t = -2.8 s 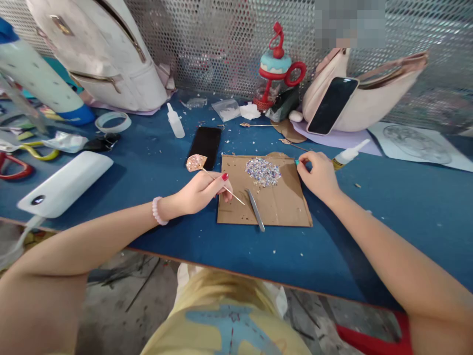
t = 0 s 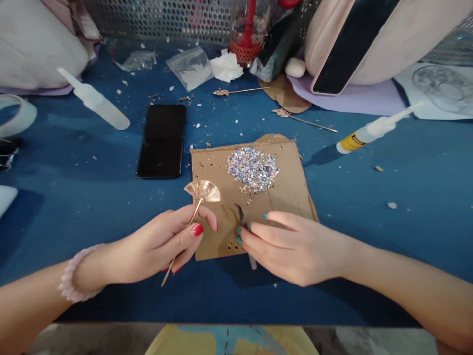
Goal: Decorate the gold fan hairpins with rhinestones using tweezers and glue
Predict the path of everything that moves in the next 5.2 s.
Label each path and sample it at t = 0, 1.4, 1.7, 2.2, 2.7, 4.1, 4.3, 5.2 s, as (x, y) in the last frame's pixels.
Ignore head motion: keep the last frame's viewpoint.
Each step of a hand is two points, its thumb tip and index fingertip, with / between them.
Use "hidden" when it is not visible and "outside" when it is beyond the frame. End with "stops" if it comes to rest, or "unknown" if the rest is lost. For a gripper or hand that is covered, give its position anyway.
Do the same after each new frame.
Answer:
gold fan hairpin: (199, 204) (203, 204) (205, 206) (208, 209) (214, 214) (220, 222) (220, 222) (225, 230)
metal tweezers: (247, 240) (253, 242) (251, 242) (252, 238) (266, 268) (262, 245) (252, 250) (260, 252)
left hand: (202, 224)/(210, 234) (199, 215)/(211, 223) (200, 218)/(209, 223) (206, 224)/(212, 226) (206, 229)/(212, 228) (210, 236)/(214, 240) (208, 236)/(212, 242) (214, 241)/(219, 238)
right hand: (251, 253)/(246, 245) (258, 260)/(253, 254) (258, 259)/(249, 250) (254, 259)/(251, 250) (270, 260)/(269, 270) (261, 250)/(249, 249) (255, 274)/(248, 260) (249, 259)/(251, 254)

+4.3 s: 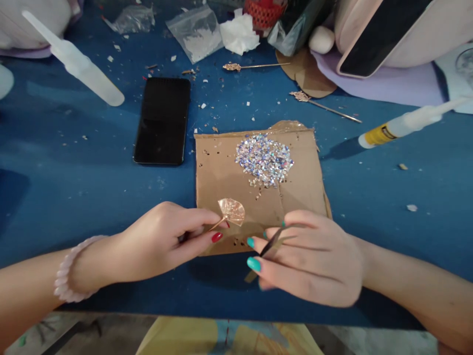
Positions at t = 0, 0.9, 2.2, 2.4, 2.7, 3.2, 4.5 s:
gold fan hairpin: (225, 217) (231, 226) stops
metal tweezers: (265, 253) (275, 258) (278, 252) (277, 253) (277, 253) (280, 255) (258, 243)
left hand: (212, 231)/(216, 237) (220, 238)/(225, 233) stops
right hand: (264, 277)/(257, 261) (259, 261)/(261, 255) (263, 254)/(263, 250) (262, 256)/(264, 252) stops

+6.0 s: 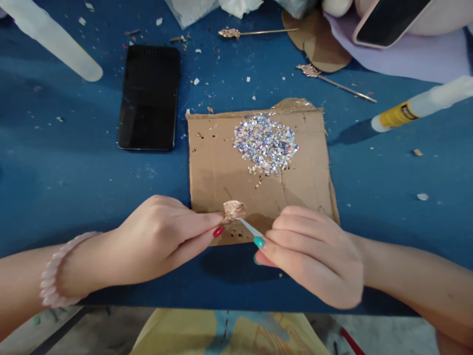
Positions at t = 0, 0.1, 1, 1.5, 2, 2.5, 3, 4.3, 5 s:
metal tweezers: (257, 237) (257, 237) (281, 255) (311, 256) (306, 260) (306, 269) (305, 268) (308, 264) (312, 272)
left hand: (221, 229)/(221, 227) (220, 229)/(219, 230) (217, 225)/(220, 228) (214, 224)/(209, 237) (219, 233)/(217, 245) (222, 236)/(217, 250) (224, 239)/(222, 251) stops
right hand: (260, 246)/(265, 253) (260, 249)/(265, 252) (266, 266)/(265, 253) (268, 241)/(264, 237) (258, 243)/(259, 247) (259, 244)/(260, 245) (261, 244)/(260, 248) (258, 239)/(260, 245) (258, 244)/(261, 248)

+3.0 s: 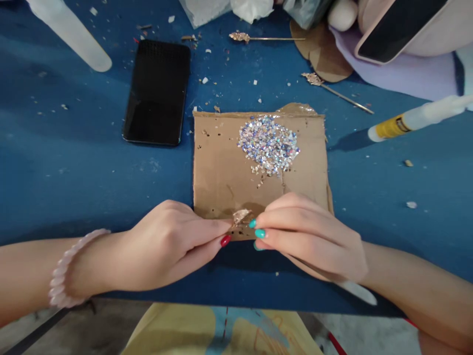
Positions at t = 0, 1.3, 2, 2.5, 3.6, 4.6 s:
metal tweezers: (305, 263) (306, 260) (310, 267) (313, 260) (315, 262) (313, 258)
left hand: (226, 235)/(223, 247) (224, 232)/(218, 249) (224, 234)/(221, 249) (223, 234)/(232, 243) (226, 237)/(220, 248) (223, 234)/(215, 247)
right hand: (263, 240)/(262, 244) (259, 236)/(262, 241) (259, 240)/(262, 244) (261, 237)/(265, 242) (258, 240)/(265, 241) (260, 236)/(266, 234)

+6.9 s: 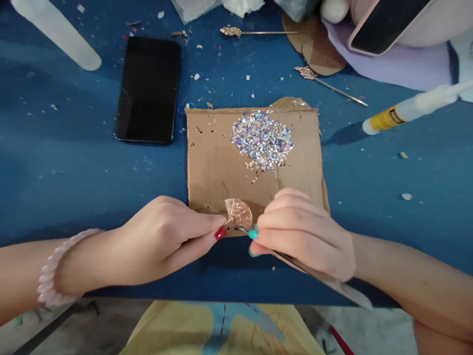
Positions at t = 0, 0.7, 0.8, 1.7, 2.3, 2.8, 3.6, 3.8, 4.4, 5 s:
metal tweezers: (303, 267) (303, 267) (302, 266) (304, 266) (303, 268) (299, 274) (297, 278) (296, 279) (297, 279) (291, 277)
left hand: (221, 229)/(211, 243) (220, 230)/(208, 247) (220, 231)/(208, 248) (221, 233)/(216, 245) (220, 231)/(212, 246) (219, 234)/(216, 244) (219, 234)/(221, 242) (220, 234)/(229, 238) (220, 236)/(218, 245) (222, 235)/(219, 242)

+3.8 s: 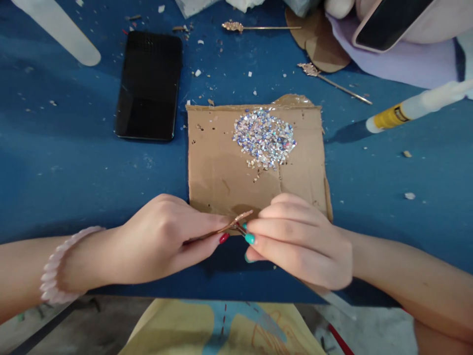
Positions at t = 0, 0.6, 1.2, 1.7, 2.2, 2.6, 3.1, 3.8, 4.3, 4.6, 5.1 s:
gold fan hairpin: (236, 220) (236, 219) (235, 220) (234, 219) (233, 216) (228, 211) (227, 211) (231, 214) (231, 211) (228, 207) hidden
metal tweezers: (298, 278) (299, 278) (293, 277) (296, 279) (291, 272) (305, 271) (318, 266) (305, 268) (300, 259) (326, 283) (293, 286)
left hand: (222, 233)/(230, 236) (222, 235)/(219, 244) (223, 233)/(221, 241) (222, 234)/(218, 242) (221, 232)/(217, 239) (217, 224)/(217, 232) (212, 226)/(217, 230) (222, 229)/(223, 234) (221, 228)/(225, 230) (213, 217)/(209, 227) unknown
right hand: (251, 244)/(259, 251) (251, 245)/(259, 247) (246, 245)/(257, 249) (250, 246)/(256, 249) (245, 245)/(252, 243) (253, 240)/(262, 239) (262, 234)/(268, 239) (253, 236)/(259, 238) (250, 234)/(256, 234) (269, 267)/(270, 253) (258, 292)/(260, 270)

